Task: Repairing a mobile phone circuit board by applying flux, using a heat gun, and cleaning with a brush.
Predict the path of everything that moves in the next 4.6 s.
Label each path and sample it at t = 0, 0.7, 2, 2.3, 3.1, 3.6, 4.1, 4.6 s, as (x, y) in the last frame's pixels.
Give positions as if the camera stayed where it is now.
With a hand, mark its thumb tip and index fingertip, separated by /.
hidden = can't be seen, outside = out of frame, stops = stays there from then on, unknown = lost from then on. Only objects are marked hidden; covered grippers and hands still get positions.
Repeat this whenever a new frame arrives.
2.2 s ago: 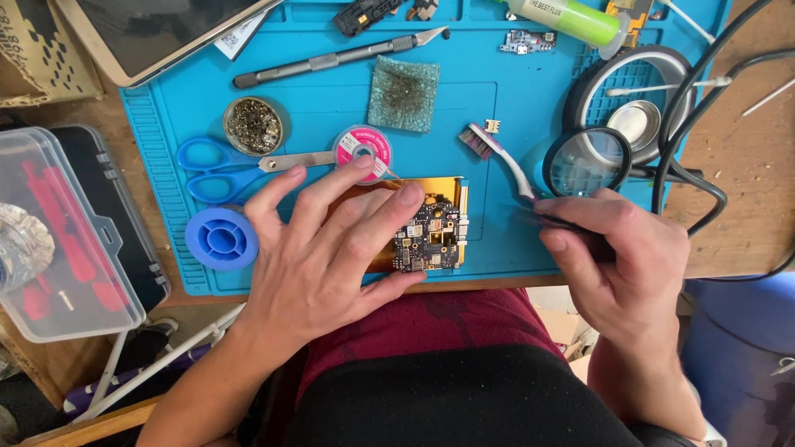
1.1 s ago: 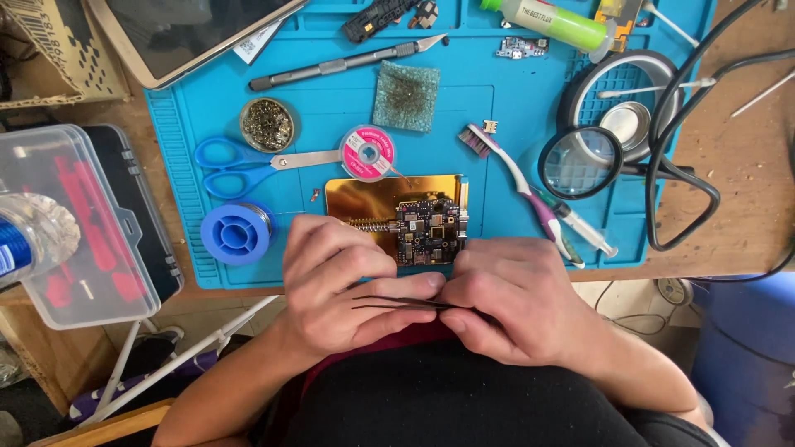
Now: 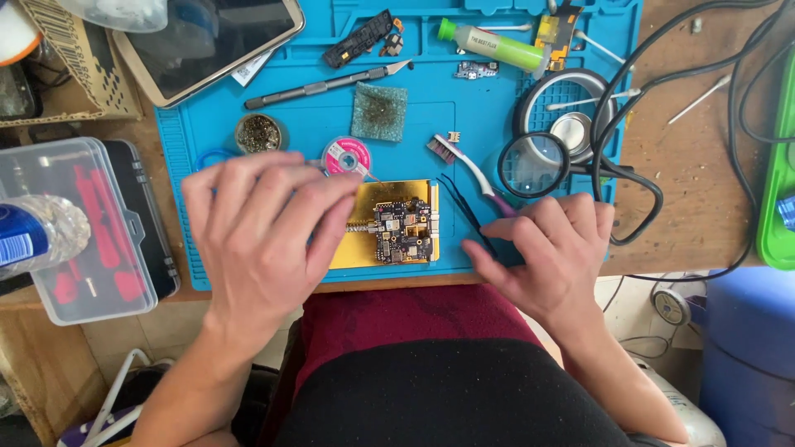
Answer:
clear syringe with green needle hub: (537, 222) (537, 222) (537, 222) (544, 226) (556, 242) (484, 221) (480, 223) (487, 222)
left hand: (355, 182)/(350, 179) (372, 263)/(361, 248) (276, 178)/(304, 154) (334, 176)/(369, 143) (314, 217)/(322, 218) (300, 221)/(312, 209) (305, 206)/(327, 199) (314, 205)/(334, 200)
right hand: (462, 241)/(495, 234) (473, 420)/(482, 386) (550, 267)/(579, 269) (540, 239)/(570, 239) (568, 259)/(583, 241) (496, 232)/(511, 217) (490, 232)/(504, 218) (500, 231)/(515, 218)

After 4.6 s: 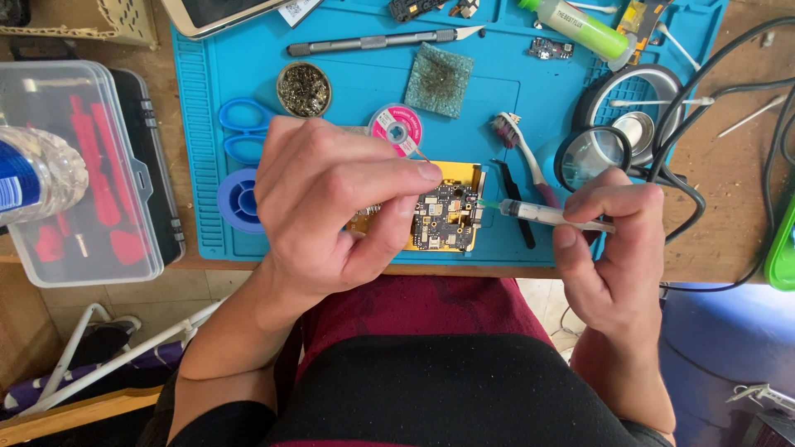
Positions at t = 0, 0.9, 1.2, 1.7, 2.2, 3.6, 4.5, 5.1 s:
clear syringe with green needle hub: (544, 215) (540, 207) (540, 202) (533, 214) (611, 210) (524, 226) (537, 225) (530, 228)
left hand: (408, 179)/(427, 175) (413, 177)/(433, 175) (415, 181)/(433, 175) (417, 180)/(435, 173) (422, 185)/(434, 174) (432, 179)/(441, 169) (431, 176)/(445, 169) (510, 278)/(488, 217)
right hand: (567, 226)/(584, 215) (560, 218)/(575, 206) (561, 216)/(576, 202) (555, 223)/(568, 212) (612, 228)/(659, 230) (534, 236)/(558, 229) (548, 238)/(574, 230) (522, 253)/(581, 248)

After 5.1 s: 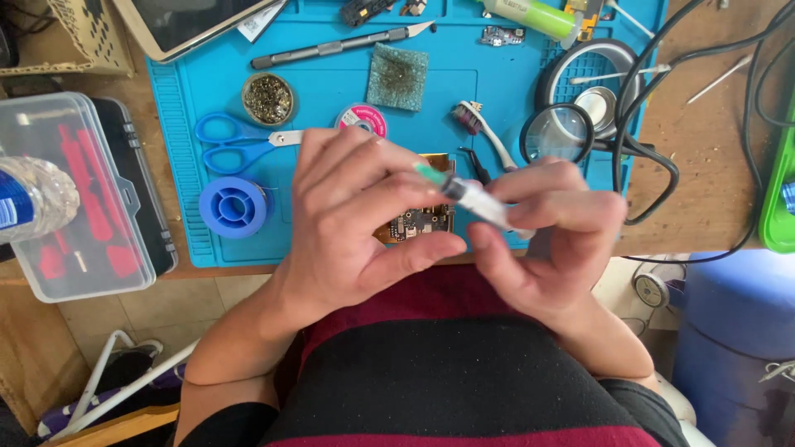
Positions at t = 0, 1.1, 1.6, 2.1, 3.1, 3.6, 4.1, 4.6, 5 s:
purple and white toothbrush: (508, 165) (554, 182) (489, 221) (484, 215) (481, 224) (489, 207) (490, 227) (504, 206) (502, 212)
clear syringe with green needle hub: (482, 204) (265, 156) (273, 153) (277, 149) stops
left hand: (460, 249)/(445, 197) (257, 159)/(289, 145) (260, 154)/(294, 139) (270, 149)/(297, 136) (271, 141)/(299, 132) (272, 145)/(299, 132) (278, 145)/(301, 132) (271, 147)/(300, 134) (271, 145)/(299, 135)
right hand: (480, 228)/(532, 217) (572, 223)/(590, 214) (517, 246)/(506, 224) (508, 238)/(498, 220) (511, 231)/(499, 226) (516, 225)/(506, 212) (521, 238)/(508, 229) (531, 222)/(521, 209) (534, 229)/(526, 217)

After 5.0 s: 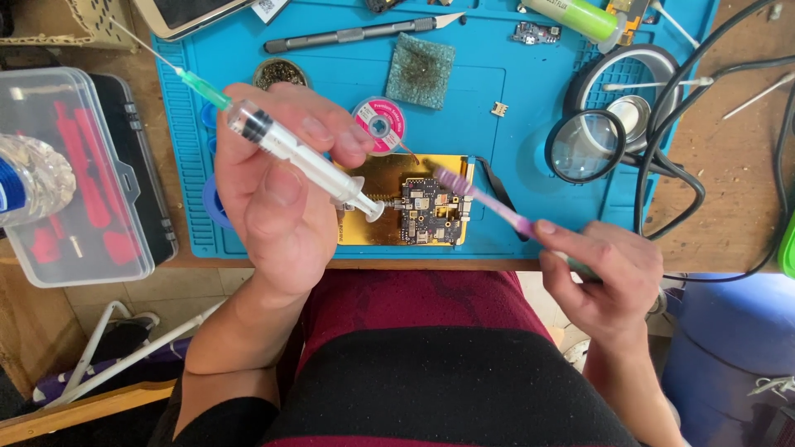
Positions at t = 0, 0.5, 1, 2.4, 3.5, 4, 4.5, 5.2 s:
purple and white toothbrush: (519, 223) (510, 232) (578, 199) (569, 209) (557, 187) stops
clear syringe with green needle hub: (296, 153) (298, 154) (301, 158) (484, 231) (567, 181) (568, 177) (564, 172) (559, 178)
left hand: (288, 154)/(319, 141) (294, 155)/(320, 142) (297, 160)/(321, 143) (489, 247)/(480, 207) unknown
right hand: (550, 243)/(543, 230) (538, 253)/(528, 238) (592, 227)/(596, 210) (538, 268)/(567, 220) (542, 216)/(543, 212) (544, 212)/(542, 208) (539, 195)/(557, 212) (530, 196)/(561, 219)

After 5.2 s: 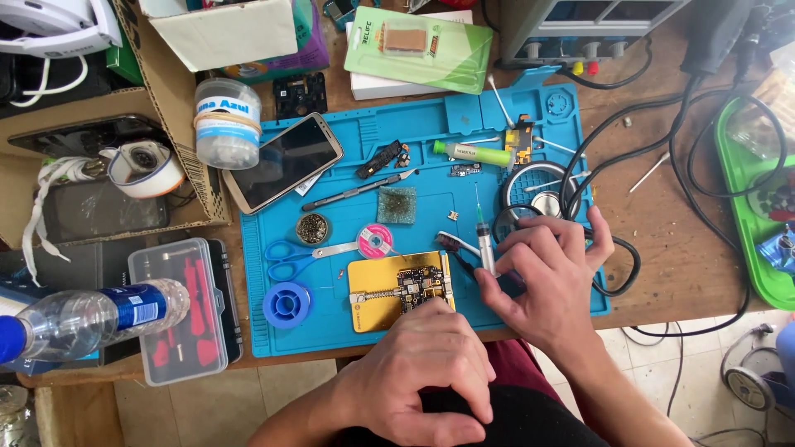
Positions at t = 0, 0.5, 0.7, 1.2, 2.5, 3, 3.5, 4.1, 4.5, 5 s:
green flux tube: (479, 154) (479, 154) (479, 154) (479, 154) (474, 166) (481, 274) (468, 293) (440, 288) (435, 285) (423, 287)
small green cap: (440, 148) (440, 148) (440, 148) (440, 148) (435, 144) (530, 251) (529, 276) (502, 275) (497, 277) (486, 277)
left hand: (489, 426)/(488, 415) (486, 375)/(518, 385) (499, 406)/(515, 378) (485, 362)/(513, 381) (498, 380)/(509, 379) (469, 315)/(449, 268) (452, 314)/(432, 284) (422, 305)/(405, 282) (419, 304)/(401, 265) (394, 309)/(390, 282)
right hand: (477, 265)/(507, 279) (488, 246)/(514, 253) (483, 248)/(513, 258) (481, 244)/(512, 231) (475, 181)/(497, 161) (466, 300)/(469, 274) (468, 319)/(459, 281) (509, 287)/(497, 266) (499, 292)/(499, 271) (490, 287)/(489, 265)

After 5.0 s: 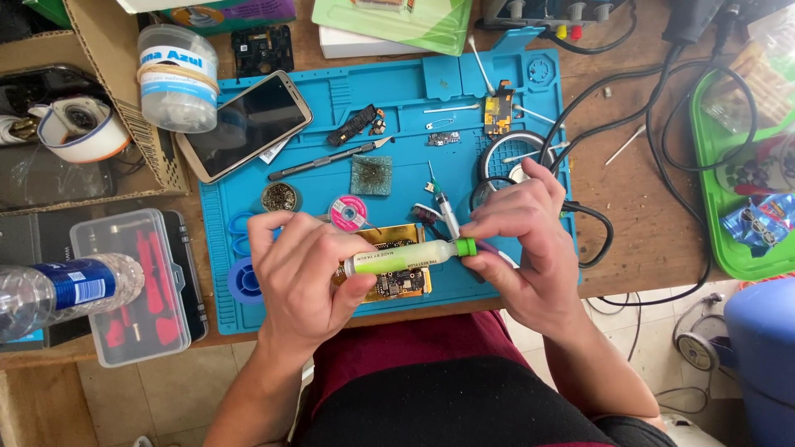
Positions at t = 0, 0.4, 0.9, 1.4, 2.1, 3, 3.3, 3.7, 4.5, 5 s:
green flux tube: (400, 258) (378, 263) (292, 234) (259, 200) (263, 225) (215, 251) (156, 309) (203, 250) (310, 258) (313, 269)
small green cap: (466, 247) (506, 227) (499, 199) (434, 149) (413, 161) stops
metal craft knife: (328, 159) (328, 159) (328, 159) (328, 159) (328, 159) (290, 183) (334, 184) (396, 236) (383, 248) (391, 251)
left hand: (368, 281)/(364, 253) (333, 259)/(346, 261) (254, 235)/(297, 220) (287, 225)/(307, 208) (296, 249)/(309, 225) (254, 274)/(280, 248) (218, 325)/(232, 276) (256, 269)/(282, 223) (353, 264)/(337, 232) (351, 284)/(355, 238)
right hand: (469, 257)/(469, 235) (504, 239)/(519, 216) (491, 211)/(515, 193) (444, 161)/(436, 145) (433, 176)/(432, 151) (304, 160)/(322, 163) (339, 174)/(351, 172) (385, 236)/(398, 234) (365, 268)/(375, 252) (367, 276)/(377, 248)

